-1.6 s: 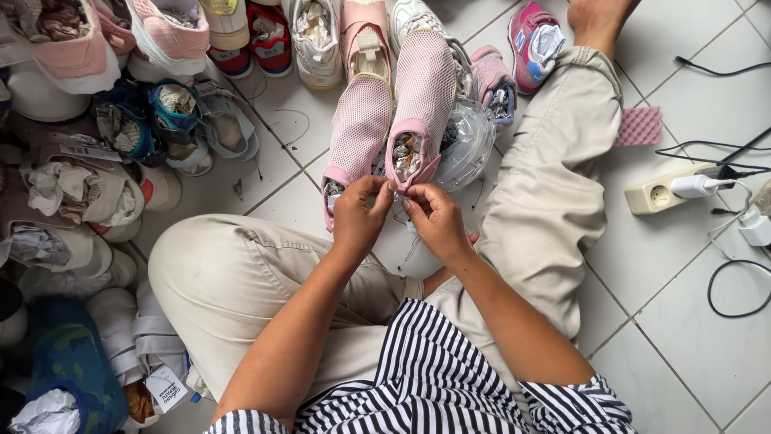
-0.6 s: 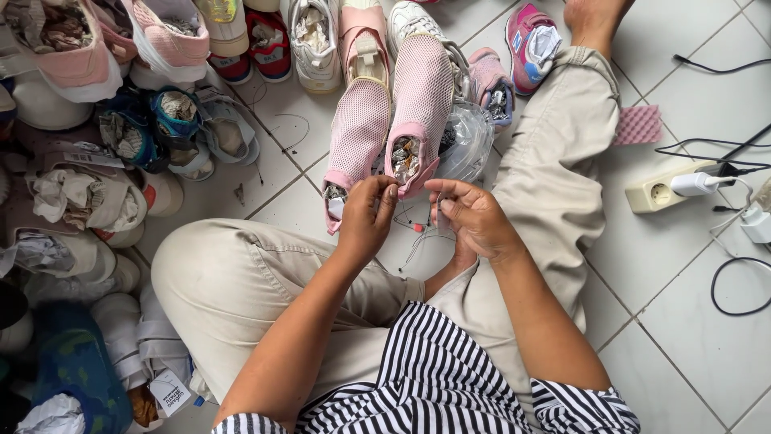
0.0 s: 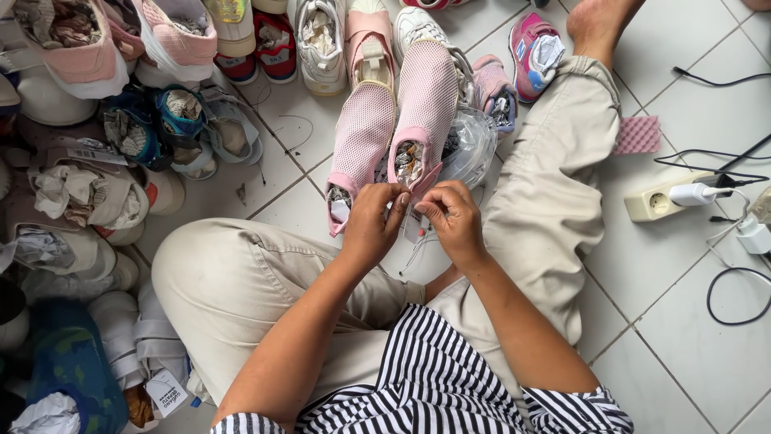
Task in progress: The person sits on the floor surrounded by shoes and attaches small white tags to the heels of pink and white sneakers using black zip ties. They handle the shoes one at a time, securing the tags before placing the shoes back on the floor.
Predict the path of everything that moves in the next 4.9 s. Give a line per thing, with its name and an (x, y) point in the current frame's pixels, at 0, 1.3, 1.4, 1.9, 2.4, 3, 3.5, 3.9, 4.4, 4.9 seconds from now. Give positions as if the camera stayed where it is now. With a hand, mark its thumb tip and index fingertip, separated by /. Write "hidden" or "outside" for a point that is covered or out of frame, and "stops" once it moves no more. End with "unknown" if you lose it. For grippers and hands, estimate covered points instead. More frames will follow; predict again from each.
right hand: (418, 200)/(425, 201) (415, 198)/(419, 183) (414, 199)/(420, 185) (415, 203)/(422, 182) (418, 200)/(422, 183) (414, 201)/(420, 182) (411, 201)/(415, 182) (417, 194)/(415, 193) (418, 193)/(417, 196) (418, 195)/(415, 199)

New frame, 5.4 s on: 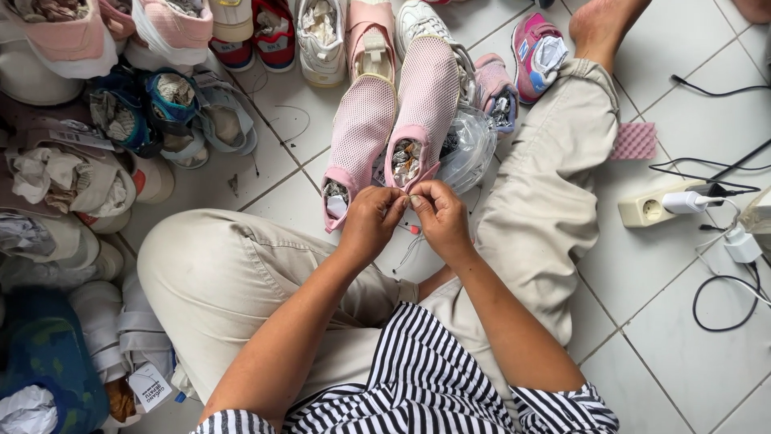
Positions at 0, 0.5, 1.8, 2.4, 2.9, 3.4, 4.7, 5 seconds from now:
pink mesh slip-on shoe (left of pair): (358, 143) (356, 144) (235, 127) (244, 107) (234, 112) (230, 122) (235, 127) (235, 127)
pink mesh slip-on shoe (right of pair): (422, 115) (418, 122) (294, 137) (293, 132) (285, 140) (277, 154) stops
small white tag with black tie: hidden (391, 205) (320, 224) hidden hidden hidden hidden hidden
left hand: (405, 197)/(404, 199) (328, 175)/(313, 145) (215, 151)/(220, 122) (222, 142)/(224, 112) (231, 136)/(200, 118) (247, 160)/(211, 133) (280, 172)/(286, 162) (301, 180)/(308, 173)
right hand: (414, 193)/(410, 195) (436, 174)/(439, 168) (300, 177)/(306, 157) (268, 188)/(285, 170) (272, 196)/(293, 168) (374, 228)/(370, 217) (409, 235)/(414, 235) (404, 237)/(406, 234)

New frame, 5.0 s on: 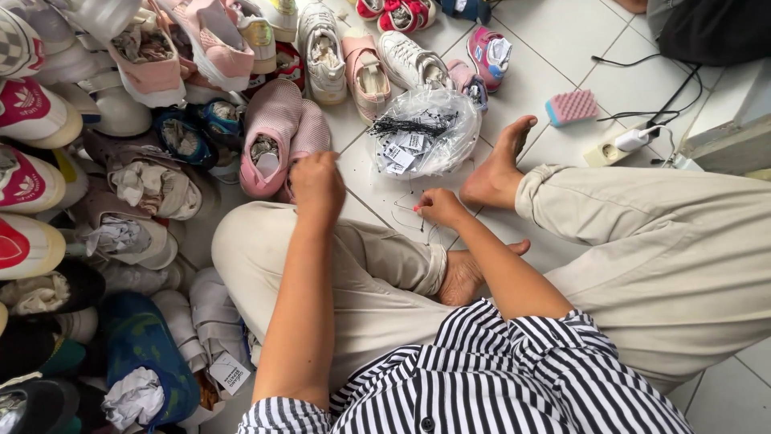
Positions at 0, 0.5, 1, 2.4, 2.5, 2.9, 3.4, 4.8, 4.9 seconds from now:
small red-tipped hook tool: (418, 210) (395, 197) hidden (420, 150) (421, 154) (431, 142) (440, 133) (399, 193) (398, 202)
left hand: (331, 166)/(336, 158) (394, 193)/(396, 201) (364, 163)/(366, 169) (403, 142)/(406, 150) (404, 145)/(407, 154) (406, 135)/(401, 149) (414, 135)/(412, 141) (382, 141)/(387, 141) (381, 144)/(384, 141)
right hand: (418, 211)/(419, 209) (397, 201)/(397, 200) (410, 237)/(414, 232) (375, 188)/(379, 192) (371, 196)/(374, 198) (382, 177)/(385, 180) (446, 135)/(434, 143) (415, 185)/(409, 185) (410, 195)/(403, 195)

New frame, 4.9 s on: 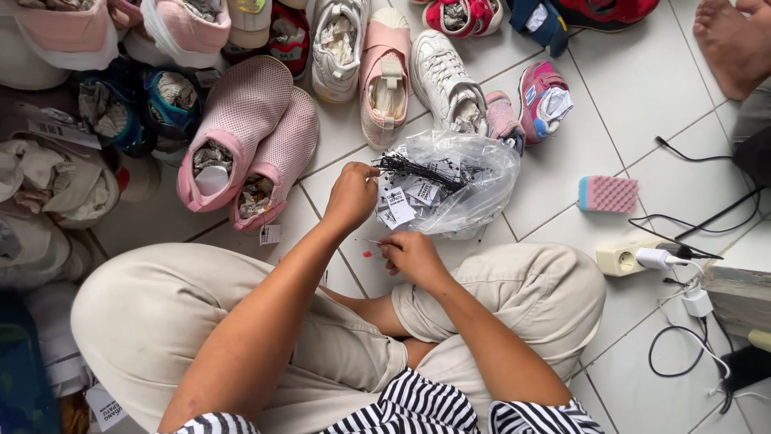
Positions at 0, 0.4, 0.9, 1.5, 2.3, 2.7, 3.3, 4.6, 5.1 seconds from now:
white lace-up sneaker (right of pair): (448, 87) (448, 87) (448, 87) (446, 81) (463, 67) (348, 37) (290, 55) (299, 49) (349, 87)
clear plastic bag of white tags: (447, 183) (447, 183) (445, 183) (444, 183) (440, 185) (453, 182) (447, 180) (463, 150) (507, 76)
bundle of black zip ties: (420, 172) (420, 172) (400, 166) (416, 169) (425, 174) (430, 166) (437, 155) (455, 114) (574, 18)
left hand: (370, 179)/(377, 173) (375, 184)/(377, 171) (371, 172)/(379, 175) (367, 169)/(371, 159) (370, 162)/(373, 154) (409, 120)/(326, 53) (329, 82)/(258, 75) (338, 98)/(261, 72) (365, 112)/(311, 95)
right hand: (385, 248)/(378, 242) (391, 247)/(387, 238) (396, 121)/(395, 113) (423, 110)/(426, 91) (464, 110)/(503, 82) (360, 154)/(417, 94) (443, 178)/(464, 134) (447, 165)/(458, 150) (525, 68)/(546, 58)

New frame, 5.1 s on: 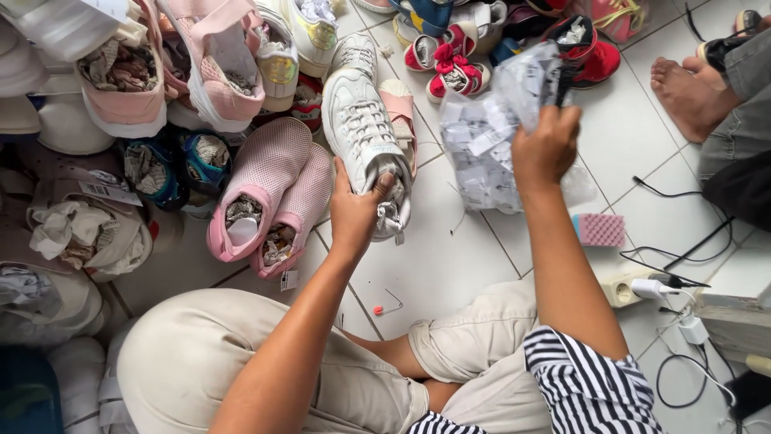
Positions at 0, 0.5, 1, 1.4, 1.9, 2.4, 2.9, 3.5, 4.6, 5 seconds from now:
white lace-up sneaker (right of pair): (367, 147) (350, 102) (463, 193) (459, 224) (513, 199) (518, 211) (503, 247) (473, 268) (579, 271) (579, 271)
white lace-up sneaker (left of pair): (354, 58) (354, 58) (354, 58) (354, 58) (354, 58) (362, 97) (370, 178) (375, 213) stops
clear plastic bag of white tags: (506, 133) (493, 157) (493, 148) (493, 148) (493, 148) (493, 148) (493, 148) (493, 148) (489, 172) (488, 192)
bundle of black zip ties: (561, 87) (523, 102) (489, 115) (489, 115) (489, 115) (489, 115) (489, 115) (489, 115) (474, 160) (452, 159)
left hand: (390, 172)/(335, 156) (377, 165)/(304, 144) (464, 249)/(426, 189) (399, 223)/(390, 177) (395, 151)/(401, 133) (355, 149)/(351, 130) (352, 224)/(350, 215) (359, 271)/(367, 261) (457, 237)/(483, 223) (446, 225)/(451, 221)
right hand: (522, 126)/(541, 120) (437, 132)/(455, 119) (451, 269)/(470, 209) (424, 270)/(441, 235) (444, 245)/(459, 213) (445, 245)/(461, 212) (446, 255)/(454, 227) (427, 266)/(434, 240) (463, 236)/(467, 236) (491, 203)/(496, 210)

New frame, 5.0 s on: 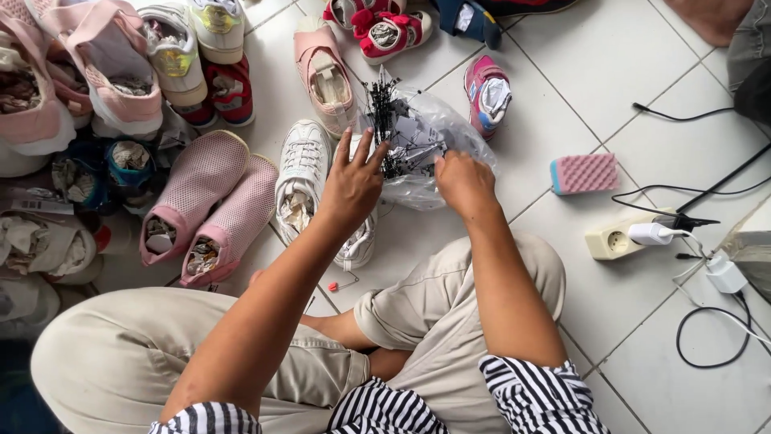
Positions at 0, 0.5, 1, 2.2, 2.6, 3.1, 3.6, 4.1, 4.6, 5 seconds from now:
bundle of black zip ties: (383, 118) (380, 121) (378, 124) (386, 113) (386, 113) (381, 119) (421, 130) (413, 122) (417, 133) (427, 126)
small white paper tag: hidden (421, 148) (443, 132) (444, 153) (450, 156) (422, 156) hidden hidden hidden hidden
left hand: (365, 188)/(374, 183) (363, 199)/(373, 190) (360, 206)/(374, 191) (392, 126)/(393, 128) (388, 142)/(384, 126) (424, 207)/(399, 180) (384, 204)/(394, 202) (384, 204)/(392, 205) (395, 210)/(392, 193) (413, 155)/(413, 132)
right hand: (432, 158)/(447, 166) (433, 150)/(434, 146) (468, 126)/(471, 126) (471, 124)/(469, 123) (476, 121)/(477, 119) (419, 158)/(418, 149) (443, 143)/(448, 130) (398, 162)/(389, 155) (424, 132)/(422, 133) (445, 136)/(447, 137)

